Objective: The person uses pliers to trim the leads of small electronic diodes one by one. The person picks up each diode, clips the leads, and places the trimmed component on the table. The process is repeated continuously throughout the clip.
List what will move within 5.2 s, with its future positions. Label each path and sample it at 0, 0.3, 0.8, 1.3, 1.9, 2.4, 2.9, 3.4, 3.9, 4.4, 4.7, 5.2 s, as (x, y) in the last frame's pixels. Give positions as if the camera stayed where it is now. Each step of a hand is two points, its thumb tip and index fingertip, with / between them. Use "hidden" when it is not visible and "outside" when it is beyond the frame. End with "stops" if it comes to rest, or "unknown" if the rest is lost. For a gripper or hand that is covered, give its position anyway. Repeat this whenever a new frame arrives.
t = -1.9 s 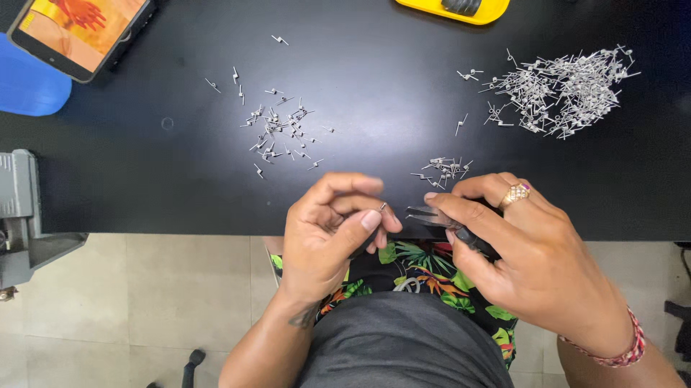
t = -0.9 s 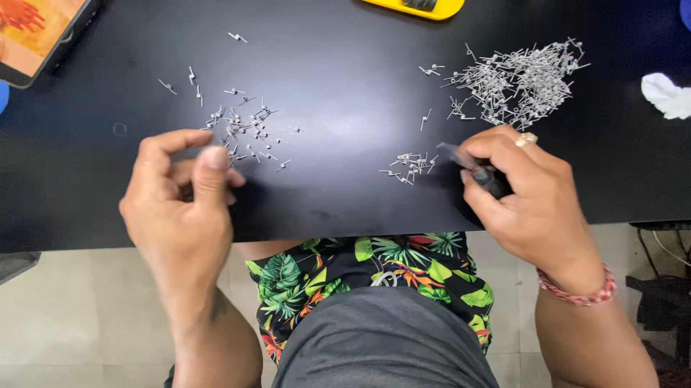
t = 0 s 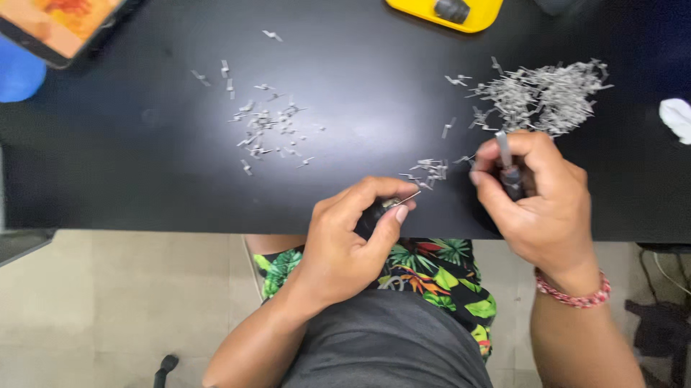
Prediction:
black-handled pliers: (509, 168) (502, 167) (471, 200) (440, 205) (431, 222) (433, 226) (437, 222) (425, 243) (495, 179) (489, 192) (467, 216) (436, 212)
black pin vise with thin metal rod: (381, 209) (402, 211) (372, 204) (375, 219) (357, 212) (362, 221) (352, 219) (354, 238) (250, 177) (380, 224) (393, 230) (360, 228)
small metal component with two leads: hidden (445, 197) (402, 183) (395, 187) (388, 201) (388, 210) (380, 212) (382, 237) hidden hidden hidden hidden
small metal component with two leads: (465, 160) (465, 160) (465, 160) (465, 160) (465, 160) (465, 160) (465, 160) (465, 160) (451, 180) (436, 203) (426, 218) (378, 192)
left hand: (398, 208)/(411, 193) (425, 210)/(428, 188) (392, 189)/(396, 185) (387, 192)/(391, 190) (381, 199)/(380, 201) (383, 223)/(376, 220) (377, 218)/(375, 211) (374, 239)/(372, 236) (238, 136)/(240, 153) (403, 224)/(405, 201) (420, 228)/(418, 207) (369, 198)/(376, 196)
right hand: (480, 173)/(490, 155) (452, 192)/(476, 175) (452, 211)/(446, 182) (442, 209)/(422, 185) (436, 228)/(413, 205) (437, 231)/(415, 210) (439, 224)/(421, 200) (420, 244)/(407, 218) (495, 178)/(484, 168) (443, 211)/(468, 199) (425, 226)/(440, 210) (437, 211)/(417, 189)

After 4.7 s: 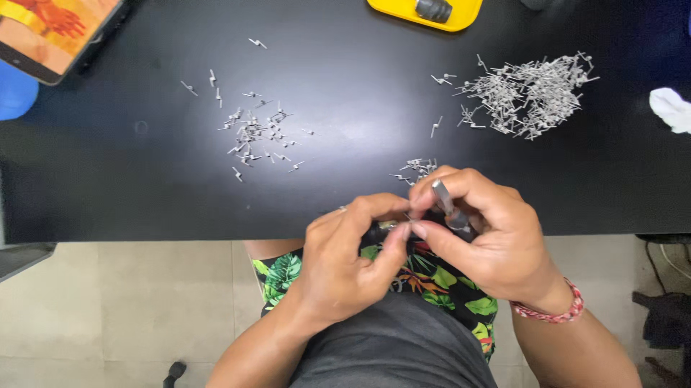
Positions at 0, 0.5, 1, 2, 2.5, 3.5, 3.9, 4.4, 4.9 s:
black-handled pliers: (453, 213) (424, 210) (416, 211) (411, 222) (422, 221) (473, 188) (431, 132) (443, 140) (461, 180)
black pin vise with thin metal rod: (380, 230) (347, 229) (347, 225) (339, 224) (338, 222) (274, 225) (202, 190) (336, 206) (366, 218)
small metal component with two leads: (411, 217) (363, 192) (368, 196) (367, 207) (364, 208) (308, 221) hidden hidden hidden
small metal component with two leads: (435, 126) (435, 126) (435, 126) (435, 126) (435, 126) (435, 126) (428, 144) (418, 170) (404, 204)
left hand: (407, 227)/(403, 206) (354, 199)/(362, 197) (363, 210)/(378, 185) (365, 222)/(354, 221) (356, 214)/(359, 207) (303, 221)/(295, 218) (221, 162)/(221, 158) (356, 207)/(361, 186) (398, 212)/(398, 205)
right hand: (413, 225)/(426, 208) (424, 209)/(403, 188) (417, 212)/(395, 189) (417, 228)/(389, 205) (426, 222)/(401, 198) (461, 197)/(456, 177) (444, 149)/(431, 127) (454, 155)/(445, 130) (413, 202)/(431, 187)

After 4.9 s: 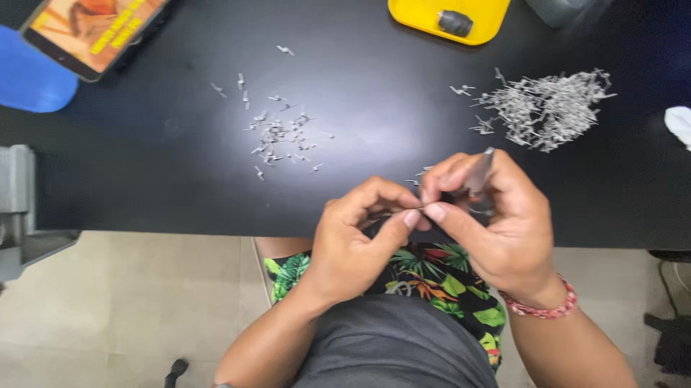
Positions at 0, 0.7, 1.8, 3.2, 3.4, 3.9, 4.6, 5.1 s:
black-handled pliers: (478, 185) (458, 209) (435, 217) (441, 232) (440, 236) (426, 260) (463, 195) (507, 188)
black pin vise with thin metal rod: (383, 219) (369, 223) (361, 218) (350, 230) (349, 232) (346, 253) (275, 195) (398, 228)
small metal component with two leads: (422, 207) (391, 191) (390, 195) (374, 221) (370, 229) (382, 256) hidden hidden
left hand: (415, 215)/(415, 208) (384, 198)/(388, 194) (386, 207)/(381, 195) (368, 225)/(368, 220) (369, 235)/(366, 224) (377, 254)/(375, 252) (268, 165)/(270, 161) (421, 227)/(426, 211)
right hand: (431, 205)/(448, 191) (441, 217)/(440, 195) (435, 228)/(422, 201) (444, 229)/(424, 211) (442, 234)/(422, 212) (428, 258)/(414, 235) (471, 187)/(452, 186) (462, 204)/(483, 194)

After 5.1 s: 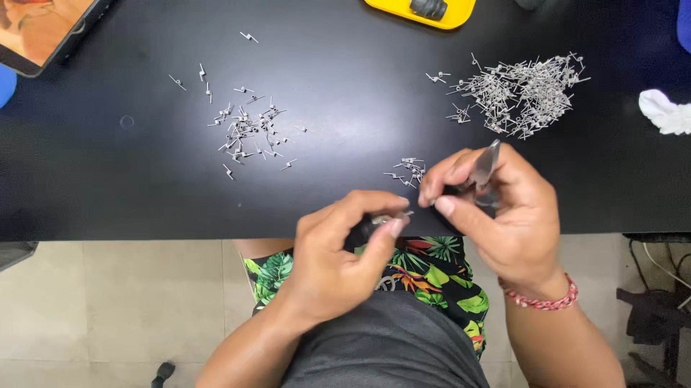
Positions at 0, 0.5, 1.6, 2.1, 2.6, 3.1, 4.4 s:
black-handled pliers: (483, 178) (460, 201) (413, 209) (408, 224) (410, 227) (415, 223) (428, 169)
black pin vise with thin metal rod: (374, 224) (371, 221) (342, 221) (333, 218) (339, 223) (331, 221) (304, 204)
small metal component with two leads: (431, 202) (411, 204) (365, 192) (364, 207) (364, 212) (357, 213) (319, 147)
left hand: (397, 222)/(401, 206) (394, 217)/(386, 197) (357, 198)/(359, 195) (353, 201)/(355, 203) (362, 227)/(349, 223) (357, 222)/(352, 214) (325, 205)/(330, 191)
right hand: (438, 197)/(459, 186) (421, 203)/(438, 197) (418, 213)/(398, 190) (415, 230)/(391, 209) (412, 229)/(390, 211) (417, 223)/(396, 200) (439, 172)/(426, 162)

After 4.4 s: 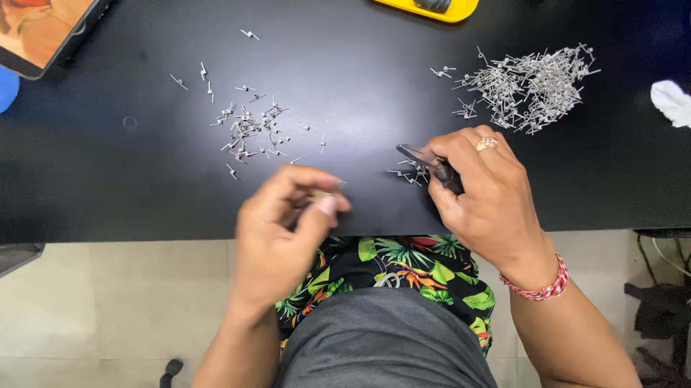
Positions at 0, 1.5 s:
black-handled pliers: (434, 164) (421, 207)
black pin vise with thin metal rod: (308, 202) (347, 216)
left hand: (330, 202)/(335, 187) (362, 200)/(362, 194)
right hand: (445, 167)/(432, 157) (428, 214)/(407, 187)

